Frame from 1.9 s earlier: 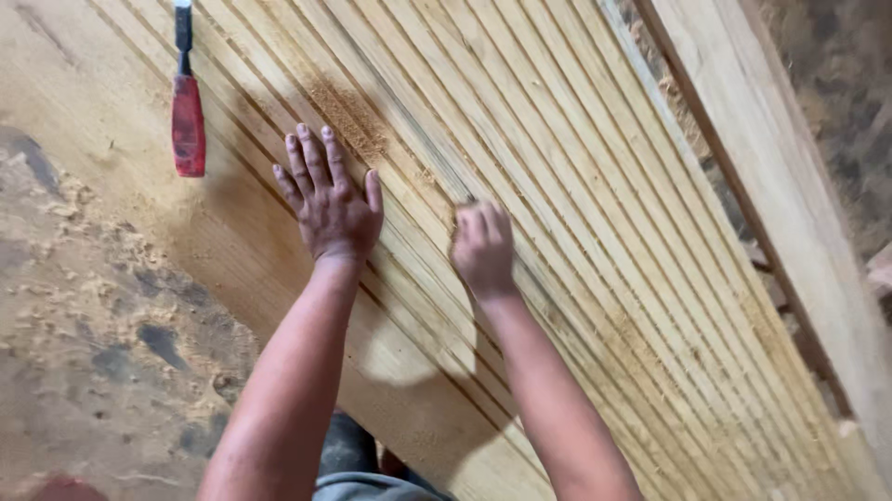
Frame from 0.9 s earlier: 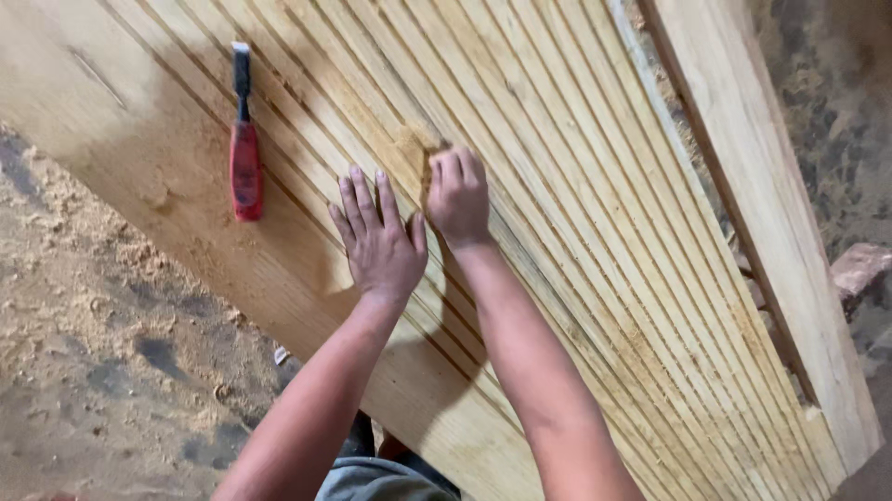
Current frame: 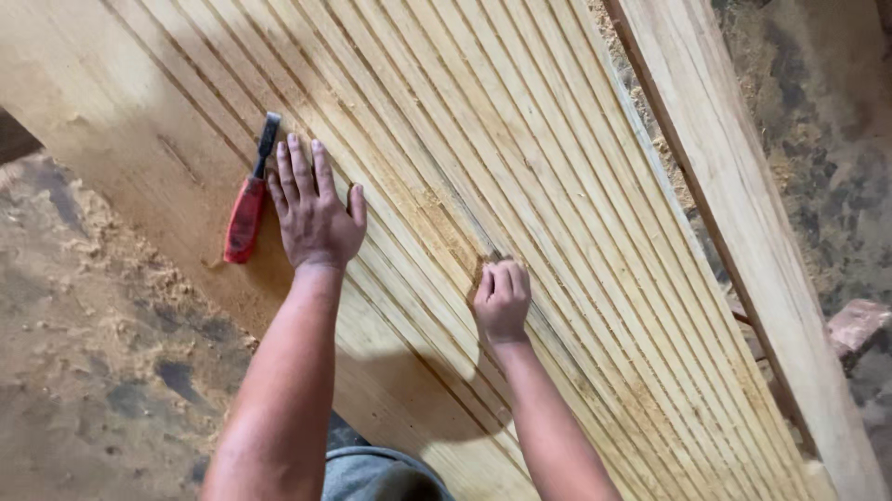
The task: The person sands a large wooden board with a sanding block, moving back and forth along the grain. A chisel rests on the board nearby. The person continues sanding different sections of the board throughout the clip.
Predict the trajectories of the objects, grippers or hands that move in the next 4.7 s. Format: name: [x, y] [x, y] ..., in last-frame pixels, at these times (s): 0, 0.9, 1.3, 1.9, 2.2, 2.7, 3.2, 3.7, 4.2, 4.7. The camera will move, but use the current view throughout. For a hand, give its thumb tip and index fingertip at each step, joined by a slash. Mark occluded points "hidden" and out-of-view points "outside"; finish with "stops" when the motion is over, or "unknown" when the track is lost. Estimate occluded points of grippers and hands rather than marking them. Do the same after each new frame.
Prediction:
small folded sandpaper block: [495, 259] [415, 143] [427, 156] [481, 234] [527, 288] [516, 299] [504, 280] [492, 262] [480, 243] [474, 218]
left hand: [358, 190]/[312, 147] [364, 193]/[318, 150] [366, 191]/[322, 147] [364, 181]/[316, 134] [362, 184]/[315, 137] [361, 182]/[317, 134] [477, 264]/[455, 224] [481, 293]/[467, 253] [349, 162]/[305, 115] [355, 157]/[309, 108]
right hand: [484, 268]/[485, 270] [411, 154]/[412, 158] [432, 183]/[430, 185] [485, 248]/[482, 249] [513, 292]/[516, 297] [505, 295]/[507, 300] [616, 360]/[619, 358] [568, 377]/[566, 364] [479, 256]/[474, 241] [468, 233]/[465, 219]

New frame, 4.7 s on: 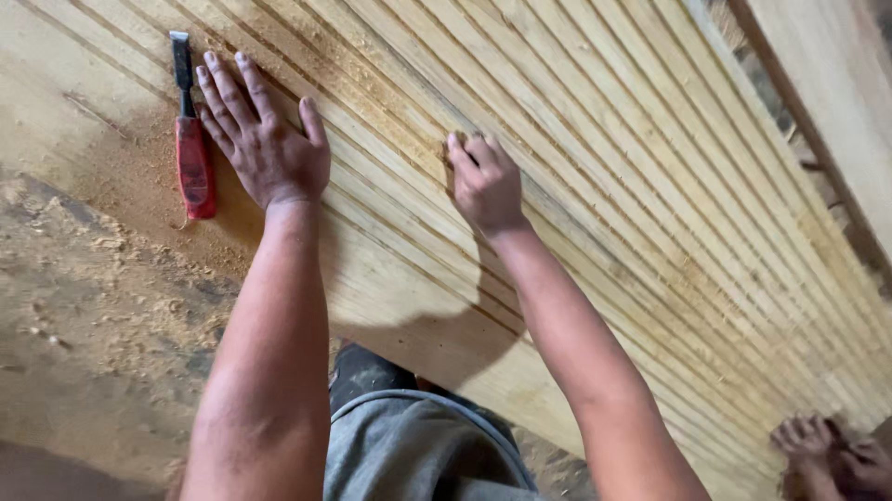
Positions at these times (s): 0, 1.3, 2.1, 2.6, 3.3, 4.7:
small folded sandpaper block: [464, 139] [517, 140] [485, 112] [506, 134] [466, 105] [475, 115]
left hand: [306, 103]/[235, 58] [499, 145]/[520, 132] [474, 113]/[488, 112] [491, 126]/[484, 129] [470, 107]/[480, 111] [467, 120]/[468, 119]
right hand: [461, 159]/[453, 143] [565, 180]/[608, 186] [556, 176]/[595, 195] [570, 179]/[604, 197] [564, 181]/[600, 197] [563, 185]/[597, 201]

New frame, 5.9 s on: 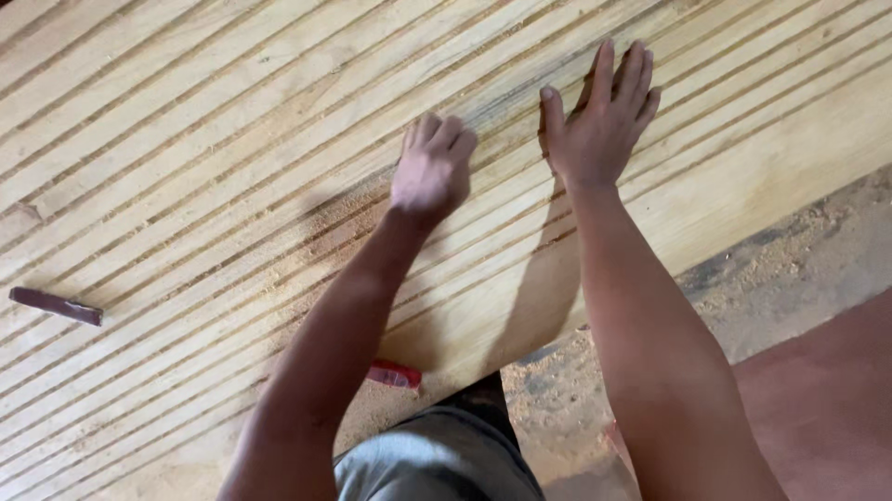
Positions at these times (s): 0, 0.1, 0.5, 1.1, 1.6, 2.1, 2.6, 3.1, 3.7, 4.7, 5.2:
left hand: [450, 169]/[456, 166] [449, 169]/[452, 168] [442, 179]/[447, 171] [511, 135]/[520, 130] [534, 110]/[543, 114] [500, 155]/[509, 146] [497, 155]/[494, 159] [519, 146]/[523, 148] [434, 192]/[440, 179] [609, 99]/[623, 85] [549, 128]/[552, 125]
right hand: [548, 103]/[606, 56] [547, 102]/[605, 55] [550, 98]/[608, 53] [570, 102]/[605, 59] [574, 102]/[609, 61] [623, 110]/[681, 73] [626, 106]/[680, 70] [627, 108]/[685, 73] [622, 107]/[676, 72] [645, 110]/[703, 75] [646, 114]/[698, 77]

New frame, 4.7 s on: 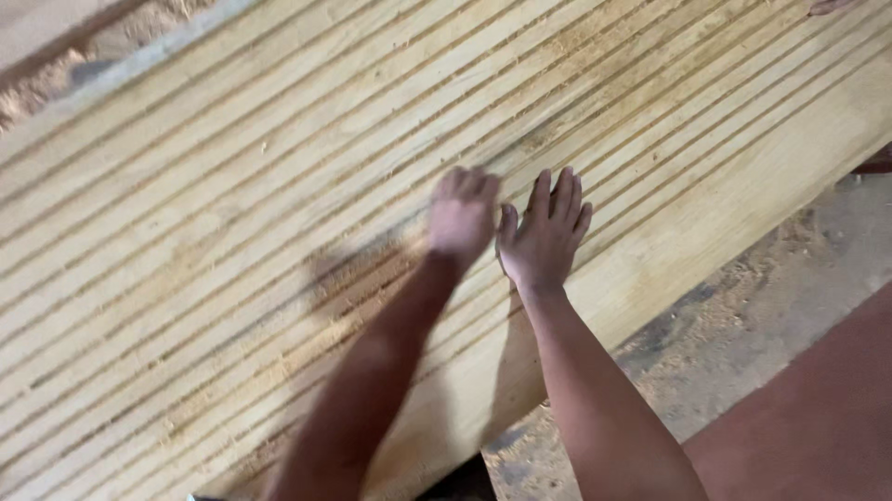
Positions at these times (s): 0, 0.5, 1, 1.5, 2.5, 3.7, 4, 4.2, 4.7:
left hand: [474, 202]/[483, 190] [424, 240]/[425, 238] [375, 278]/[378, 282] [439, 235]/[443, 226] [444, 233]/[448, 232] [440, 240]/[447, 239] [419, 244]/[432, 248] [446, 230]/[457, 228] [463, 219]/[472, 216]
right hand: [508, 206]/[547, 171] [509, 210]/[541, 174] [504, 216]/[533, 182] [501, 218]/[532, 181] [512, 206]/[547, 172] [513, 210]/[546, 177] stops

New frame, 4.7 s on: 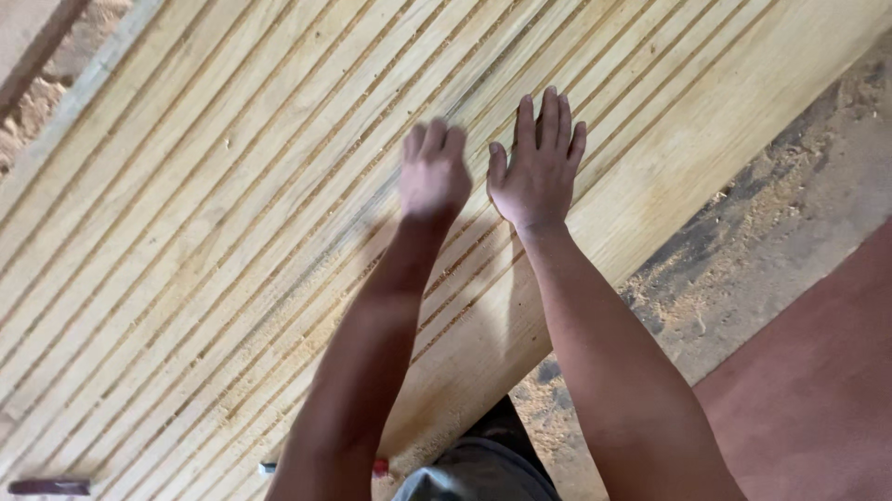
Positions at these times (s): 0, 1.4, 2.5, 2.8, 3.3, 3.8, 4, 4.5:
left hand: [441, 163]/[451, 158] [408, 200]/[417, 201] [272, 343]/[278, 349] [324, 299]/[324, 304] [425, 203]/[433, 195] [410, 236]/[414, 234] [419, 220]/[425, 218] [465, 164]/[476, 155]

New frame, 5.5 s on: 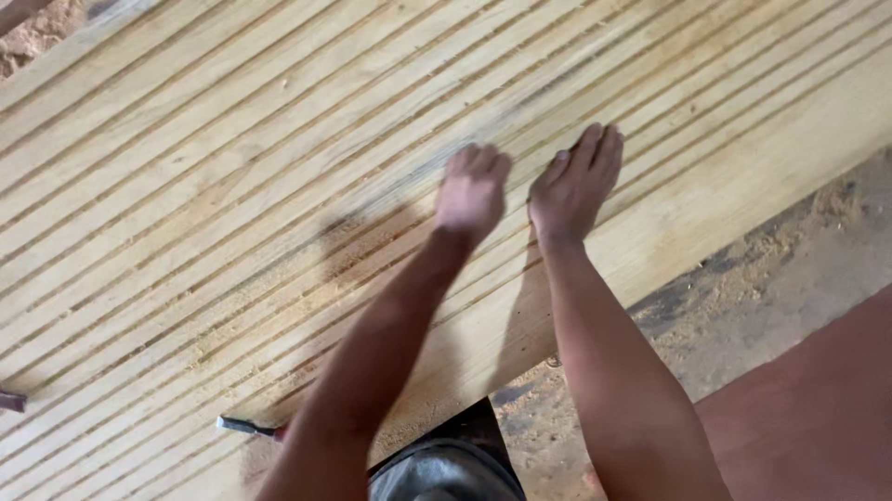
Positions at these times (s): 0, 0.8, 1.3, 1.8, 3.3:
small folded sandpaper block: hidden [360, 283] [415, 243] hidden [417, 279]
left hand: [480, 183]/[493, 176] [354, 289]/[364, 288] [425, 252]/[425, 246] [396, 251]/[407, 244] [396, 305]/[382, 304]
right hand: [568, 150]/[599, 123] [575, 147]/[611, 122] [556, 150]/[582, 126] [562, 149]/[589, 123] [433, 281]/[420, 275]

